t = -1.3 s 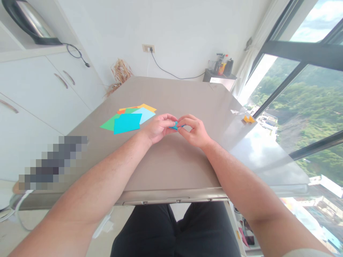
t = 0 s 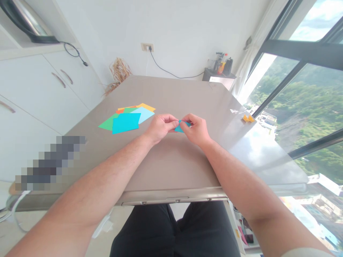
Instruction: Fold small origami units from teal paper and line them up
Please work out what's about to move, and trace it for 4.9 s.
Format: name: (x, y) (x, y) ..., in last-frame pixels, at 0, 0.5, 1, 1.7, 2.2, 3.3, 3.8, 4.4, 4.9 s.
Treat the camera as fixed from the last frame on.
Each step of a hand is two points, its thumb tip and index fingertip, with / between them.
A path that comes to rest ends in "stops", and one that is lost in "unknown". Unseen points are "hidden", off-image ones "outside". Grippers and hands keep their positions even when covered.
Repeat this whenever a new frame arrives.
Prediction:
small folded teal paper: (180, 127) (179, 127) (180, 127) (176, 121) stops
left hand: (182, 122)/(178, 123) (182, 121)/(178, 122) (180, 122)/(178, 122) (174, 116)/(172, 118) (175, 116)/(172, 118) (174, 117)/(172, 121) (174, 118)/(173, 121) (174, 116)/(172, 119) (172, 116)/(171, 119)
right hand: (182, 123)/(183, 125) (181, 122)/(181, 123) (181, 122)/(181, 124) (176, 128)/(175, 115) (176, 129)/(175, 116) (179, 120)/(185, 126) (181, 117)/(185, 121) (184, 116)/(186, 118) (181, 119)/(184, 122)

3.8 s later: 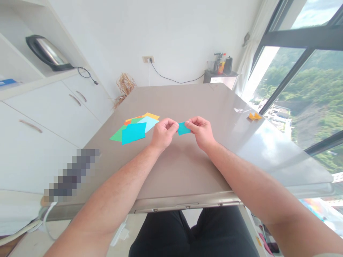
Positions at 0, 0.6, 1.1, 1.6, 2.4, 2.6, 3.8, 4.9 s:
small folded teal paper: (184, 128) (183, 127) (182, 127) (182, 127) (184, 126) (184, 123) (178, 118) (180, 120)
left hand: (178, 124)/(177, 127) (177, 123)/(176, 125) (176, 122)/(175, 125) (176, 123)/(175, 126) (184, 131)/(178, 133) (185, 127)/(179, 130) (180, 123)/(176, 126) (180, 124)/(177, 127)
right hand: (185, 122)/(189, 126) (187, 121)/(190, 123) (184, 124)/(188, 127) (186, 127)/(189, 129) (182, 131)/(185, 130) (181, 129)/(186, 131) (183, 125)/(181, 127) (188, 117)/(188, 123)

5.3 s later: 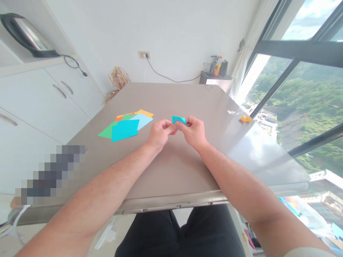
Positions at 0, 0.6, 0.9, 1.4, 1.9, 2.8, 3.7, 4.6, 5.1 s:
small folded teal paper: (179, 121) (176, 123) (174, 126) (174, 128) (172, 127) (171, 125) (172, 127) (175, 126) (175, 127)
left hand: (180, 124)/(174, 129) (177, 124)/(175, 122) (177, 124)/(173, 127) (178, 125)/(176, 126) (178, 122)/(173, 127) (177, 122)/(173, 124) (179, 125)/(175, 128) (180, 125)/(174, 124) (181, 125)/(175, 124)

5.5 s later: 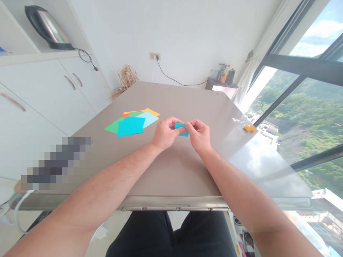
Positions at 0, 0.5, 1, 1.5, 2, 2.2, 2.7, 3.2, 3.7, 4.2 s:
left hand: (190, 129)/(182, 125) (189, 130)/(181, 124) (185, 129)/(178, 123) (182, 130)/(179, 124) (186, 133)/(181, 127) (187, 134)/(181, 128) (186, 135)/(181, 128) (184, 133)/(181, 128) (179, 127)/(177, 121) (182, 128)/(179, 129)
right hand: (186, 123)/(186, 128) (184, 124)/(185, 130) (184, 127)/(185, 132) (184, 130)/(185, 135) (185, 131)/(186, 133) (184, 132)/(185, 134) (183, 132)/(184, 134) (185, 129)/(186, 132) (182, 134)/(185, 136) (181, 133)/(185, 137)

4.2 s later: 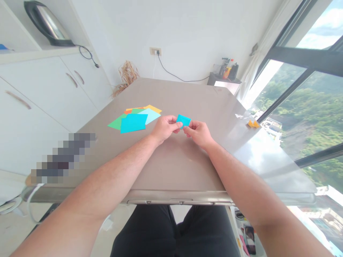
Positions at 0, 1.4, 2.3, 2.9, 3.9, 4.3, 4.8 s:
left hand: (184, 124)/(181, 125) (181, 127)/(181, 121) (181, 123)/(182, 116) (178, 125)/(182, 117) (176, 122)/(179, 119) (178, 122)/(179, 120) (186, 125)/(181, 113)
right hand: (184, 129)/(188, 133) (188, 126)/(185, 121) (187, 127)/(185, 122) (189, 128)/(184, 124) (189, 125)/(185, 120) (192, 124)/(190, 123) (184, 124)/(185, 123)

